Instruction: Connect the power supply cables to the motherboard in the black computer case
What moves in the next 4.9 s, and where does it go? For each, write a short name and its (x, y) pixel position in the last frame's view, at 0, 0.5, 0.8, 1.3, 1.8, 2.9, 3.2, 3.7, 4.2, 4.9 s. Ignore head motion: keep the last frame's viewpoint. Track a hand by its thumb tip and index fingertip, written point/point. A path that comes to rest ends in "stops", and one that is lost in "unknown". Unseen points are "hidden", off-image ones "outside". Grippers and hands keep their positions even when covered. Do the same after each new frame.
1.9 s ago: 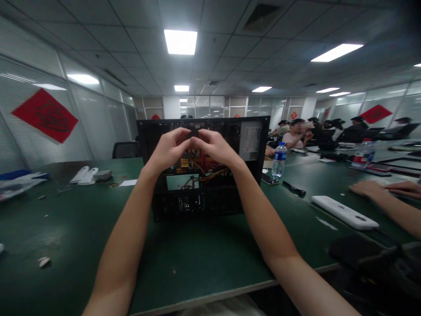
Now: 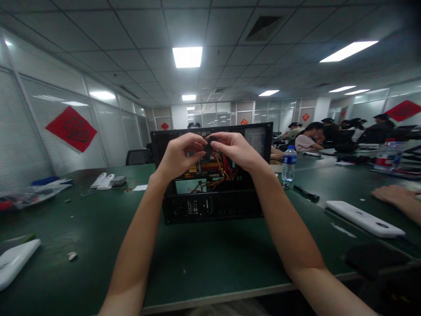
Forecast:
multicolored power cable bundle with black connector: (222, 162) (220, 167) (221, 168) (216, 170) (217, 177) (218, 182) (219, 181) (221, 180) (220, 183) (216, 183)
left hand: (205, 155)/(206, 146) (204, 160)/(210, 147) (204, 162)/(211, 145) (204, 170)/(216, 153) (207, 170)/(214, 155) (211, 179)/(209, 180) (211, 178)/(209, 178) (210, 179)/(208, 174) (212, 179)/(209, 175) (213, 180)/(210, 181)
right hand: (209, 146)/(203, 140) (206, 160)/(197, 147) (205, 160)/(199, 149) (205, 163)/(201, 161) (205, 168)/(201, 163) (220, 169)/(221, 172) (219, 169)/(221, 171) (219, 170)/(222, 173) (220, 174)/(220, 174) (216, 176)/(214, 175)

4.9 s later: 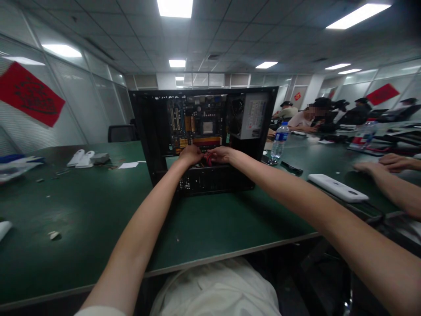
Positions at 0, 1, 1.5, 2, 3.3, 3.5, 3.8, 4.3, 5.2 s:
left hand: (204, 155)/(201, 156) (204, 154)/(201, 157) (202, 151)/(201, 153) (204, 151)/(202, 151) (202, 151)/(201, 151) (201, 150)/(199, 152) (207, 153)/(203, 160) (211, 161)/(204, 162) (203, 164)/(200, 164)
right hand: (208, 152)/(206, 151) (204, 151)/(208, 150) (214, 152)/(211, 155) (213, 153)/(213, 153) (212, 157)/(212, 155) (209, 158)/(212, 156) (210, 163)/(214, 162) (215, 167)/(216, 167) (205, 164)/(206, 164)

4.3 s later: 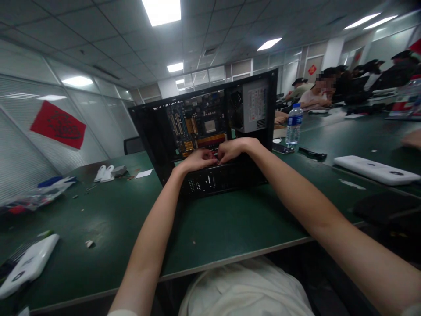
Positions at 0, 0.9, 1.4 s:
left hand: (218, 160)/(211, 162) (211, 164)/(207, 164) (206, 162)/(203, 159)
right hand: (223, 164)/(224, 164) (212, 163)/(214, 163) (219, 164)/(220, 164)

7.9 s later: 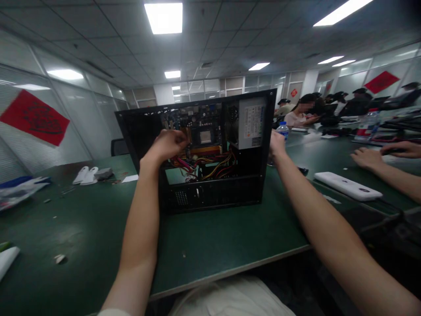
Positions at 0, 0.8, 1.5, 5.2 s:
multicolored power cable bundle with black connector: (191, 164) (195, 155) (223, 160) (194, 162)
left hand: (189, 142)/(186, 142) (188, 153)/(193, 145) (194, 169)/(196, 170) (185, 156)/(195, 147)

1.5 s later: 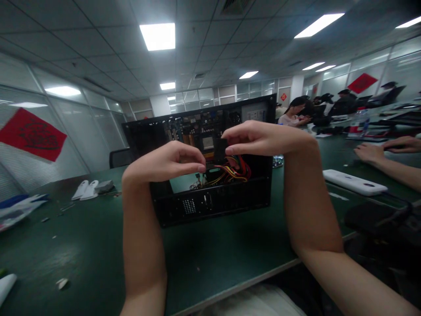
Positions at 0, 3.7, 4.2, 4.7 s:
multicolored power cable bundle with black connector: (235, 164) (202, 168) (203, 165) (208, 167)
left hand: (207, 174)/(206, 175) (192, 163)/(200, 153) (194, 163)/(203, 152) (202, 165)/(210, 150)

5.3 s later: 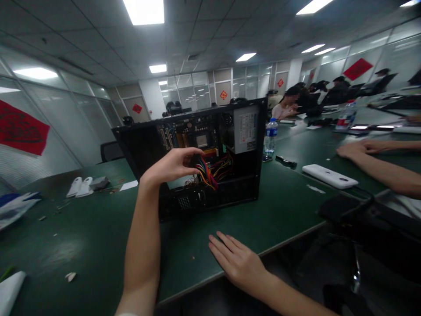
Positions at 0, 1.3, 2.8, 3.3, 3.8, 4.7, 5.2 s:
multicolored power cable bundle with black connector: (207, 172) (213, 169) (216, 168) (220, 170) (223, 168) (222, 168) (223, 172)
left hand: (201, 173)/(206, 156) (207, 172)/(205, 163) (208, 168)/(203, 162) (213, 169)/(208, 158) (216, 172)/(217, 151) (206, 157)/(208, 136) (212, 164)/(216, 142)
right hand: (222, 257)/(210, 247) (218, 292)/(214, 283) unknown

